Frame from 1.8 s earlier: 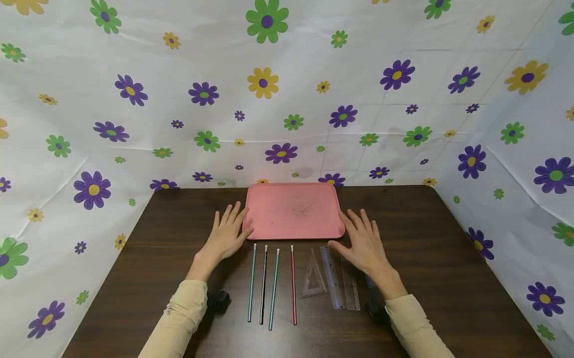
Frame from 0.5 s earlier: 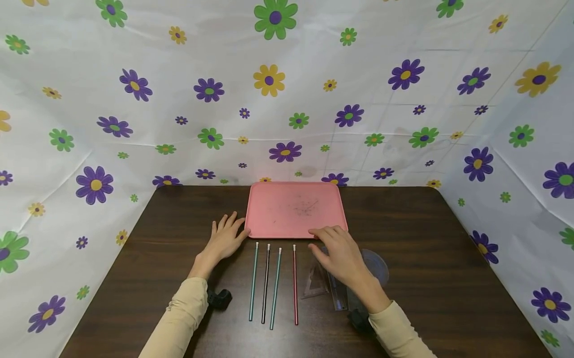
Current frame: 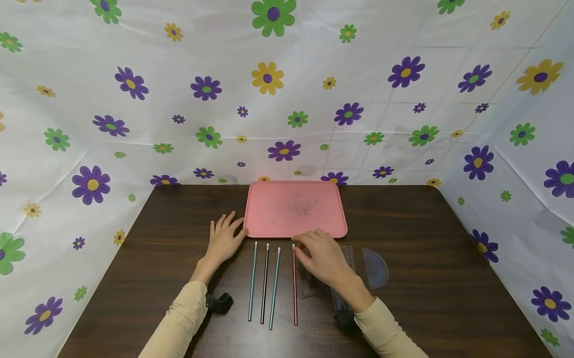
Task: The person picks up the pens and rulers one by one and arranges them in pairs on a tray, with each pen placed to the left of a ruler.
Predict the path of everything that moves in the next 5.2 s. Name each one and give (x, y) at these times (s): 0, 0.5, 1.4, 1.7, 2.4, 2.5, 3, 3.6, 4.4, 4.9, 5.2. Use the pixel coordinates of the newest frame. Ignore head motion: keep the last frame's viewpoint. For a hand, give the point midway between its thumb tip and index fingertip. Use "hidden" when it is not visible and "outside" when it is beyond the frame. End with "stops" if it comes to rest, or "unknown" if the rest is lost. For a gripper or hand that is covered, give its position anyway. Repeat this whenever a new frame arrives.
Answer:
teal pencil: (253, 281) (253, 281) (253, 281) (253, 281) (252, 282) (251, 283) (254, 280) (253, 281) (253, 280) (255, 272) (256, 266)
right hand: (297, 246) (277, 244) (256, 250) (254, 254) (256, 256) (256, 257) (255, 253) (254, 253) (253, 251) (254, 243) (254, 238)

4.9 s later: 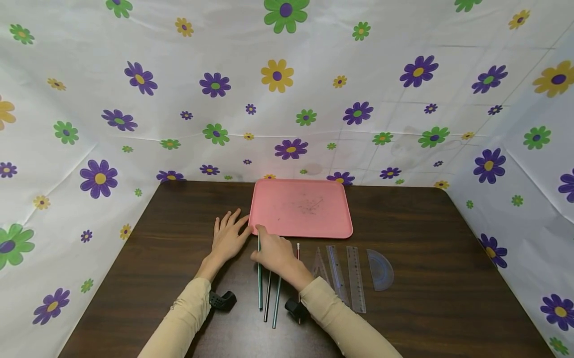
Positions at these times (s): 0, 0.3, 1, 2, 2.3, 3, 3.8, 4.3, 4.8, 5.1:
teal pencil: (260, 271) (261, 264) (264, 252) (268, 236) (267, 233) (266, 230) (264, 226) (261, 225) (257, 221) (257, 220)
right hand: (259, 241) (259, 237) (264, 227) (268, 218) (268, 215) (266, 216) (263, 218) (260, 223) stops

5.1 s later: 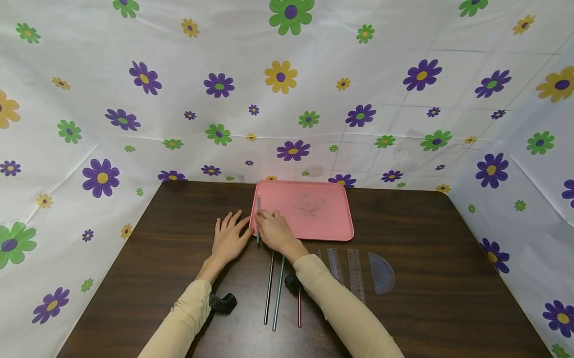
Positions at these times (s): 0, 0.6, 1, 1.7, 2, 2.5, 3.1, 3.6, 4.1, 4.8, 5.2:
teal pencil: (258, 221) (259, 216) (258, 213) stops
right hand: (258, 221) (257, 222) (257, 220) (259, 220) (259, 216) (261, 223) (269, 221) (282, 228) (298, 237) (314, 259) (316, 271)

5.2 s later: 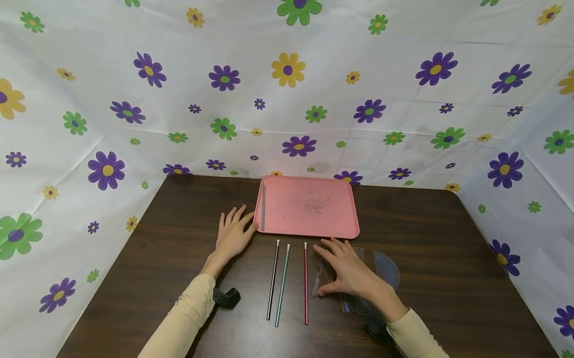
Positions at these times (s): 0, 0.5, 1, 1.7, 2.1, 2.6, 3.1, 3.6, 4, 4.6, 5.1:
clear triangular ruler: (323, 278) (324, 280) (323, 279) (324, 279) (323, 279) (325, 280) (325, 278) (322, 273) (317, 265) (308, 250) (300, 235)
right hand: (320, 269) (322, 273) (323, 274) (326, 279) (326, 272) (328, 267) (326, 263) (324, 255) (320, 247) (310, 234) (300, 223)

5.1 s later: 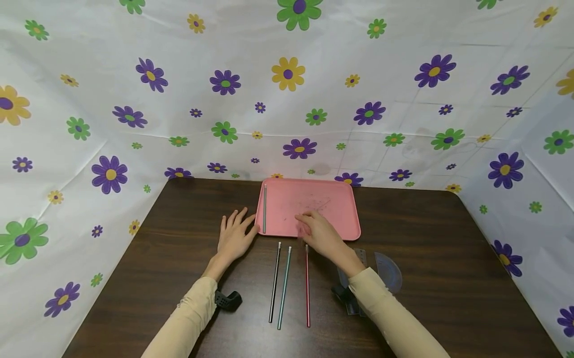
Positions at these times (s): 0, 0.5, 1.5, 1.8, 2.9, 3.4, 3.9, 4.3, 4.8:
clear triangular ruler: (301, 237) (294, 228) (280, 221) (278, 220) (275, 218) stops
right hand: (301, 224) (297, 221) (286, 213) (283, 212) (278, 214) (276, 215) (277, 219) (276, 225) (275, 232)

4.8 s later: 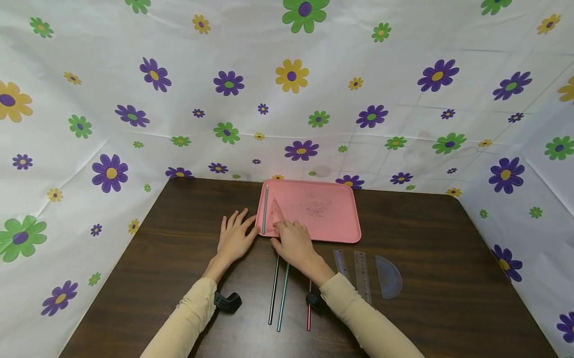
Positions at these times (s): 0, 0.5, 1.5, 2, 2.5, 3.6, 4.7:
black pencil: (274, 284) (274, 284) (271, 285) (271, 285) (275, 280) (284, 257) (293, 227)
right hand: (276, 234) (276, 249) (272, 267) (272, 265) (273, 263) (284, 235) (295, 216)

